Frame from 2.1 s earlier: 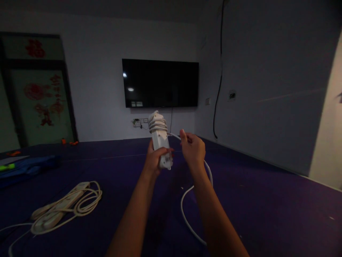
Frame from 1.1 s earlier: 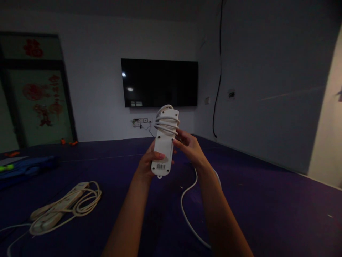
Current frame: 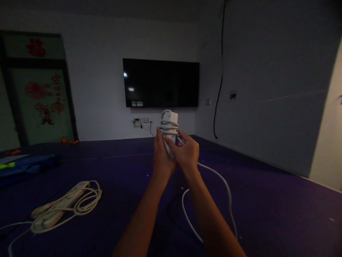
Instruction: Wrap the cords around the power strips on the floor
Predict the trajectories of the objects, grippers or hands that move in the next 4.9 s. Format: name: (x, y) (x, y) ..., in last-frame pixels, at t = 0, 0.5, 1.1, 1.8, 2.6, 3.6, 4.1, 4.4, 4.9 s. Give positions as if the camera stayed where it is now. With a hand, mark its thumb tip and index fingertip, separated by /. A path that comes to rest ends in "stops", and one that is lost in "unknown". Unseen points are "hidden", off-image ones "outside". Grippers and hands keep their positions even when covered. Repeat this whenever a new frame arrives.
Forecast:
white power strip with blue sockets and cord: (169, 139) (150, 141) (161, 145) (167, 139) (157, 141) (167, 152) (174, 140) (169, 144) (157, 148)
left hand: (180, 153)/(160, 128) (152, 147)/(157, 132) (160, 156)/(169, 136) (174, 157)/(164, 132) (164, 148)/(169, 140) (172, 150)/(172, 147) (186, 154)/(167, 136) (186, 154)/(157, 136) (161, 146)/(155, 135)
right hand: (166, 138)/(174, 131) (183, 132)/(181, 136) (176, 132)/(165, 135) (170, 135)/(173, 133) (190, 130)/(180, 136) (171, 140)/(171, 143) (170, 140)/(178, 134) (166, 143)/(173, 133) (171, 138)/(170, 138)

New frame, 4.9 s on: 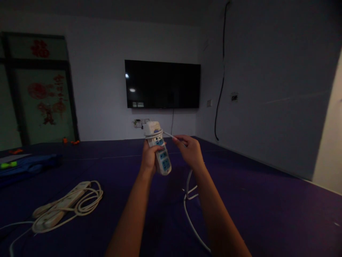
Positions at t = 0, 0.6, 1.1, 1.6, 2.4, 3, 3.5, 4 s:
white power strip with blue sockets and cord: (159, 148) (165, 154) (168, 157) (171, 156) (161, 149) (164, 153) (169, 153) (175, 143)
left hand: (163, 147)/(157, 136) (166, 153)/(173, 139) (167, 156)/(174, 140) (172, 154)/(169, 139) (161, 149)/(169, 140) (164, 150)/(179, 143) (170, 152)/(177, 145) (185, 156)/(168, 133)
right hand: (173, 139)/(172, 139) (179, 139)/(171, 132) (174, 143)/(170, 137) (171, 139)/(177, 134) (190, 136)/(186, 136) (179, 142)/(172, 144) (175, 140)/(176, 141) (173, 139)/(181, 136)

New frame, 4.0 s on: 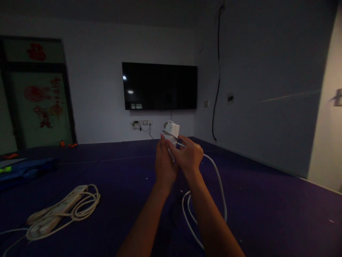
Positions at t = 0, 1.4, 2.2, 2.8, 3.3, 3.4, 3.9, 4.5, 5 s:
white power strip with blue sockets and cord: (171, 144) (166, 153) (168, 158) (167, 151) (167, 154) (168, 156) (167, 158) (173, 157) (169, 156)
left hand: (181, 157)/(164, 135) (169, 161)/(172, 134) (174, 156)/(171, 146) (176, 160)/(155, 134) (174, 161)/(178, 149) (172, 165)/(182, 153) (169, 162)/(179, 156) (179, 157)/(171, 139) (180, 156)/(161, 136)
right hand: (169, 140)/(177, 137) (180, 136)/(170, 134) (173, 142)/(173, 137) (164, 145)/(170, 134) (189, 138)/(182, 137) (184, 141)/(177, 138) (174, 138)/(168, 138) (170, 140)/(177, 137) (169, 140)/(176, 137)

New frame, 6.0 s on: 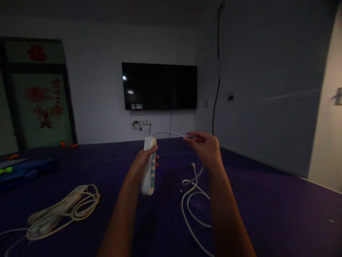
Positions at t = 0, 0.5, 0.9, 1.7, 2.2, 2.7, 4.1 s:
white power strip with blue sockets and cord: (150, 166) (126, 152) (86, 156) (127, 148) (136, 167) (140, 173) (144, 187)
left hand: (158, 147)/(157, 151) (123, 134)/(124, 136) (83, 141)/(80, 139) (133, 158)/(130, 144) (142, 172)/(149, 161) (149, 177)/(153, 170) (151, 204)/(154, 185)
right hand: (184, 138)/(185, 135) (179, 166)/(175, 164) (198, 167)/(198, 165) (194, 182)/(200, 180) (199, 173)/(199, 172) (205, 149)/(203, 146) (217, 139)/(217, 134)

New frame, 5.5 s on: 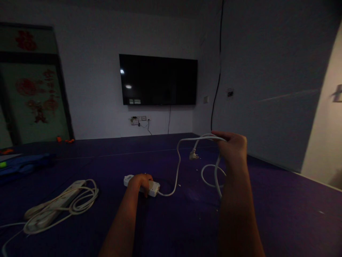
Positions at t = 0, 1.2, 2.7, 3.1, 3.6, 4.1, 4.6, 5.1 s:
left hand: (147, 200)/(153, 186) (161, 138)/(161, 145) (146, 136)/(147, 154) (124, 130)/(134, 147) (121, 126)/(131, 143) (161, 136)/(163, 146) (179, 151)/(177, 158) (138, 132)/(140, 139)
right hand: (211, 138)/(212, 133) (172, 169)/(166, 166) (181, 163)/(178, 156) (189, 160)/(188, 163) (194, 151)/(193, 159) (184, 134)/(181, 130) (182, 127)/(176, 124) (168, 149)/(170, 143)

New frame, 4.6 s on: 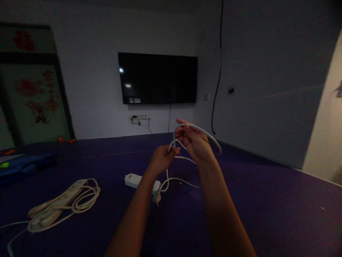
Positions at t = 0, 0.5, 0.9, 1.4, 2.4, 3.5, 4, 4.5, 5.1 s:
white power strip with blue sockets and cord: (143, 183) (143, 183) (143, 183) (143, 183) (156, 182) (168, 185) stops
left hand: (179, 149)/(177, 157) (138, 130)/(140, 138) (124, 126)/(128, 135) (110, 131)/(116, 133) (105, 137)/(104, 141) (82, 149)/(78, 156) (44, 159)/(54, 158) (45, 159)/(60, 156) (49, 167)/(67, 150)
right hand: (182, 125)/(176, 122) (168, 147)/(170, 142) (156, 171)/(156, 150) (150, 177)/(146, 163) (169, 140)/(175, 145) (185, 149)/(186, 150) (187, 167)/(187, 167) (190, 154)/(189, 153) (187, 140)/(185, 137)

